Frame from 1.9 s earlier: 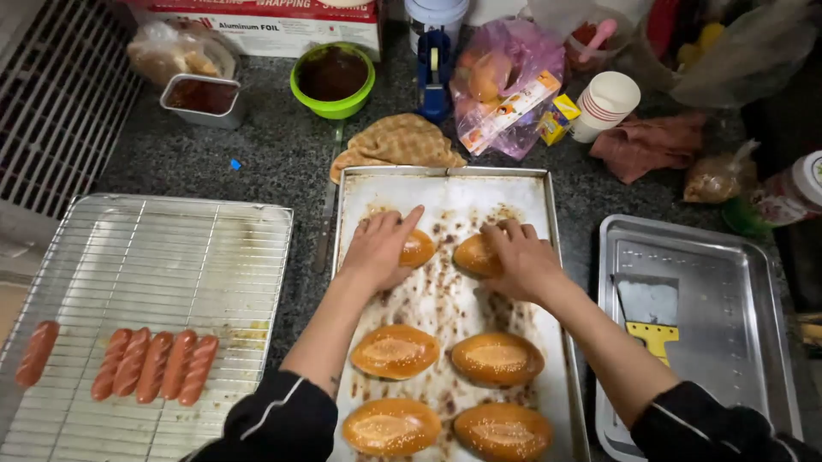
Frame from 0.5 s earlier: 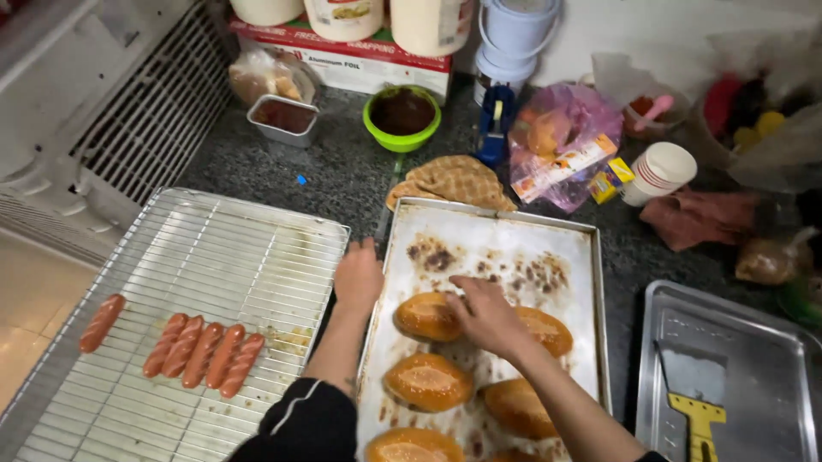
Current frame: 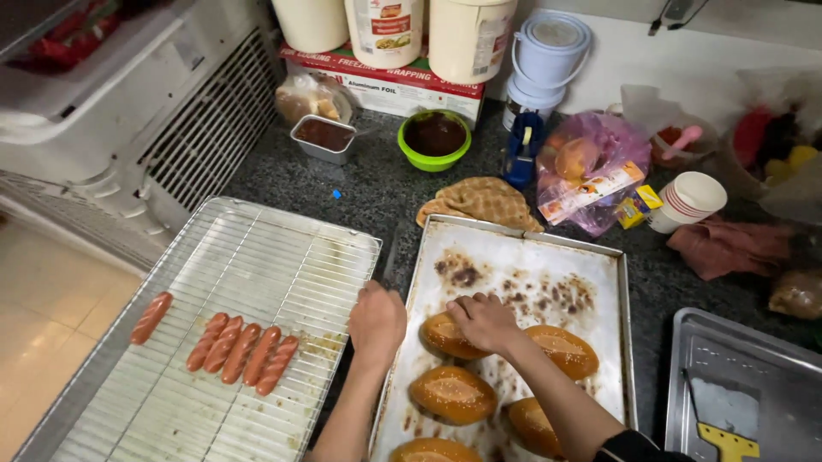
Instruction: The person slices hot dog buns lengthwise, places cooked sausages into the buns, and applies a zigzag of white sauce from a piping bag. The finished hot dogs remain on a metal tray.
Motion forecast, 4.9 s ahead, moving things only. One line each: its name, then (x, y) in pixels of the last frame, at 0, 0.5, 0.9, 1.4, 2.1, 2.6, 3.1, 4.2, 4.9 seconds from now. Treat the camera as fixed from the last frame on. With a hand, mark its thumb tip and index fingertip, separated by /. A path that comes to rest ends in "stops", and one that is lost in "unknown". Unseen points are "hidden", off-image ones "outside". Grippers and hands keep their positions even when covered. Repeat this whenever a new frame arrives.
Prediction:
long serrated knife: (389, 263) (349, 347) (400, 312) (486, 394) (458, 403) (458, 395) (449, 415) (433, 401) (395, 420)
sesame hot dog bun: (456, 334) (455, 344) (508, 332) (476, 389) (454, 396) (452, 397) (450, 397) (431, 403) (443, 309)
left hand: (389, 295)/(380, 296) (337, 425)/(337, 431) (395, 429)/(390, 428) outside outside outside outside outside unknown
right hand: (447, 301)/(456, 306) (433, 320)/(448, 302) (545, 301)/(490, 294) (522, 340)/(464, 336) (492, 340)/(441, 340) (485, 343)/(438, 347) (480, 343)/(438, 348) (453, 345)/(411, 352) (452, 274)/(448, 279)

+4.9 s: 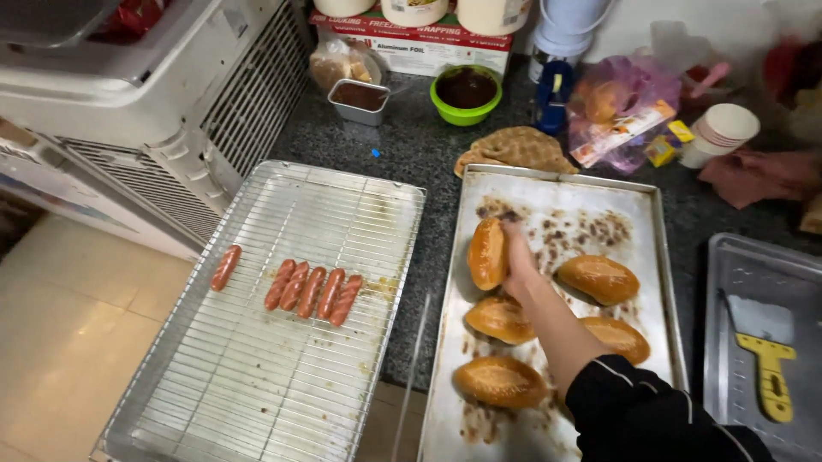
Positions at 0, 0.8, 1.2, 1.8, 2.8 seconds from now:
long serrated knife: (461, 338) (427, 363) (433, 353) (532, 309) (519, 324)
sesame hot dog bun: (500, 320) (493, 338) (507, 321) (529, 330) (516, 334)
right hand: (495, 219)/(489, 227) (484, 307)/(501, 294) (510, 290)/(503, 288) (560, 279)/(509, 275) (539, 288)/(496, 285)

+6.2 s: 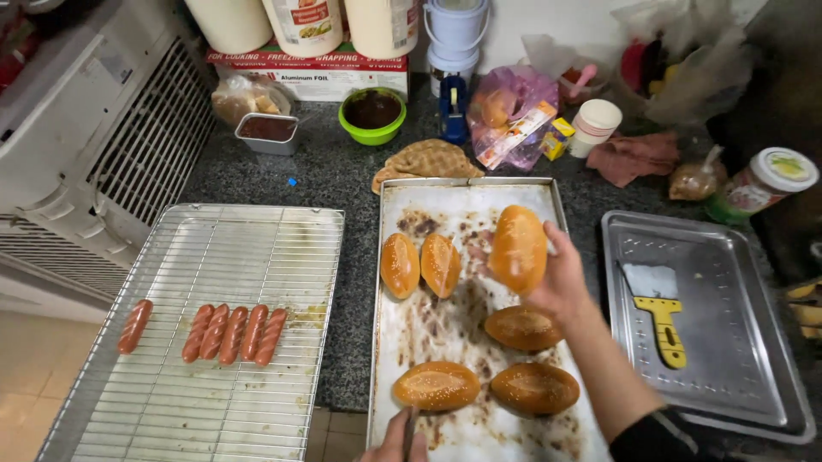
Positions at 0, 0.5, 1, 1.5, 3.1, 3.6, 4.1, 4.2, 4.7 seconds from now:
long serrated knife: hidden (469, 294) (459, 325) (458, 308) hidden hidden (377, 392) (371, 395) (406, 401)
sesame hot dog bun: (519, 248) (457, 324) (454, 338) (450, 346) (522, 263) (490, 257) (481, 276) stops
sesame hot dog bun: (435, 386) (435, 386) (435, 386) (435, 386) (435, 386) (435, 386) (439, 406) (440, 413) (457, 344)
right hand: (544, 224)/(499, 224) (492, 273)/(442, 280) (477, 285)/(436, 296) (471, 288)/(431, 298) (537, 231)/(513, 236) (501, 234)/(499, 239) (411, 384)/(423, 383) (409, 398)/(420, 386) (485, 297)/(432, 309)

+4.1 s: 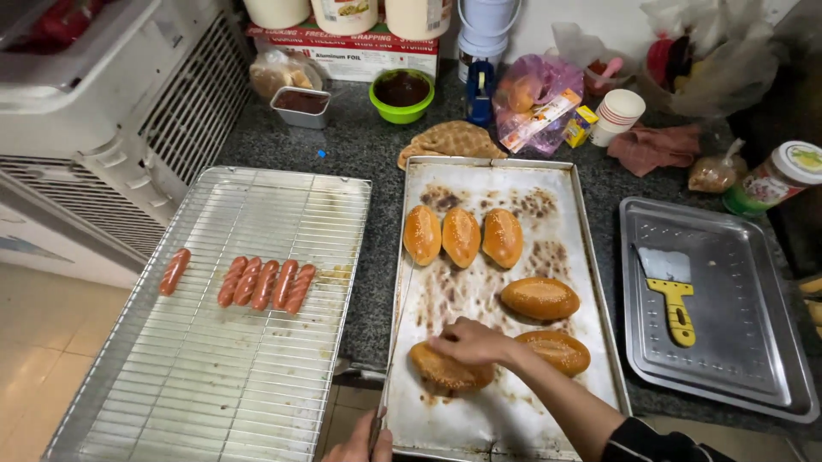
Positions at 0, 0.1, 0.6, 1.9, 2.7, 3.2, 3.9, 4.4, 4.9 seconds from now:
long serrated knife: (393, 349) (387, 351) (425, 348) (451, 286) (457, 282) (454, 266) (458, 291) (455, 288) (358, 401)
sesame hot dog bun: (451, 366) (452, 371) (475, 301) (448, 300) (455, 288) (450, 286) (459, 275) (453, 282) (445, 303)
left hand: (386, 431)/(384, 407) (383, 430)/(378, 407) (433, 395)/(424, 372) (455, 370)/(441, 369) (455, 379)/(439, 370) (455, 368)/(440, 363) (452, 389)/(434, 369) (448, 387)/(435, 372) outside/(358, 441)
right hand: (427, 342)/(436, 345) (425, 353)/(434, 347) (504, 258)/(453, 267) (466, 249)/(426, 262) (470, 241)/(433, 250) (469, 234)/(431, 245) (473, 227)/(438, 235) (470, 233)/(437, 241) (459, 266)/(447, 276)

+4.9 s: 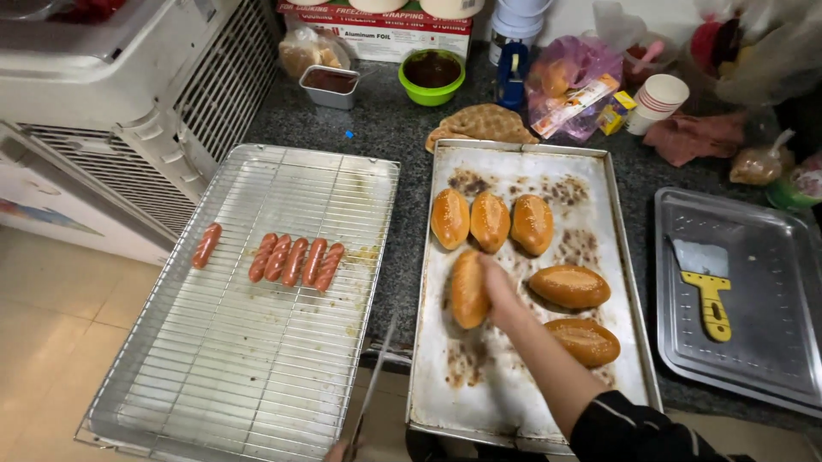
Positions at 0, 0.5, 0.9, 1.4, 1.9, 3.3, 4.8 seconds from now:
long serrated knife: (374, 382) (388, 323) (424, 320) (438, 319) (523, 260) (504, 269) (506, 291)
sesame hot dog bun: (467, 289) (449, 291) stops
sesame hot dog bun: (568, 286) (568, 286) (565, 295) (575, 258) (526, 266) (510, 288) (518, 269)
left hand: (373, 441)/(373, 421) (378, 406)/(378, 385) (413, 393)/(409, 374) (432, 383)/(426, 361) (516, 339)/(502, 333) (500, 365)/(479, 351) (495, 379)/(478, 357)
right hand: (482, 252)/(469, 262) (547, 237)/(553, 229) (548, 265)/(558, 266) (574, 233)/(556, 241) (558, 222)/(495, 223) (521, 236)/(483, 250) (526, 221)/(494, 236)

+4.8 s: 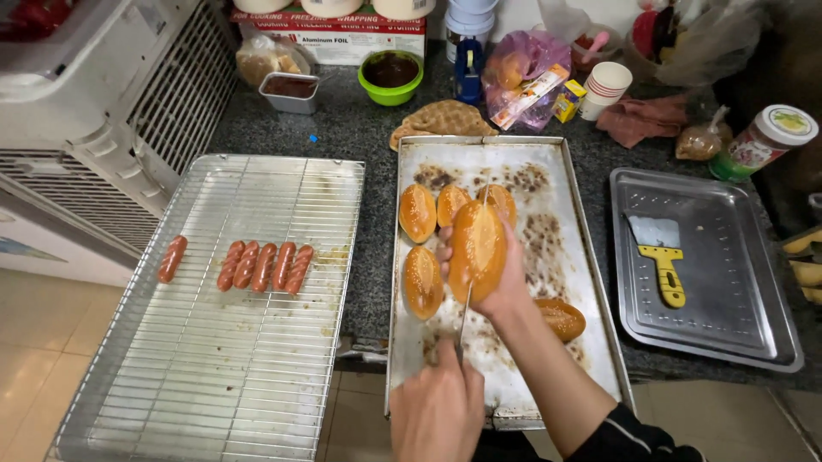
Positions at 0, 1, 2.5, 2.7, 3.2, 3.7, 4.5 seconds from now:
long serrated knife: (473, 276) (386, 347) (535, 248) (544, 243) (542, 245) (534, 251) (536, 283)
sesame hot dog bun: (477, 252) (468, 284) (477, 281) stops
sesame hot dog bun: (556, 320) (556, 320) (541, 269) (548, 270) (550, 272) (545, 276) (553, 260)
left hand: (467, 361)/(450, 343) (370, 441)/(371, 415) (535, 347)/(517, 334) (548, 335)/(525, 324) (550, 333)/(532, 330) (547, 345)/(527, 339) (548, 368)/(526, 362)
right hand: (487, 208)/(456, 224) (471, 251)/(469, 256) (561, 225)/(509, 232) (556, 222)/(505, 230) (549, 225)/(505, 235) (542, 229)/(504, 242) (547, 216)/(510, 225)

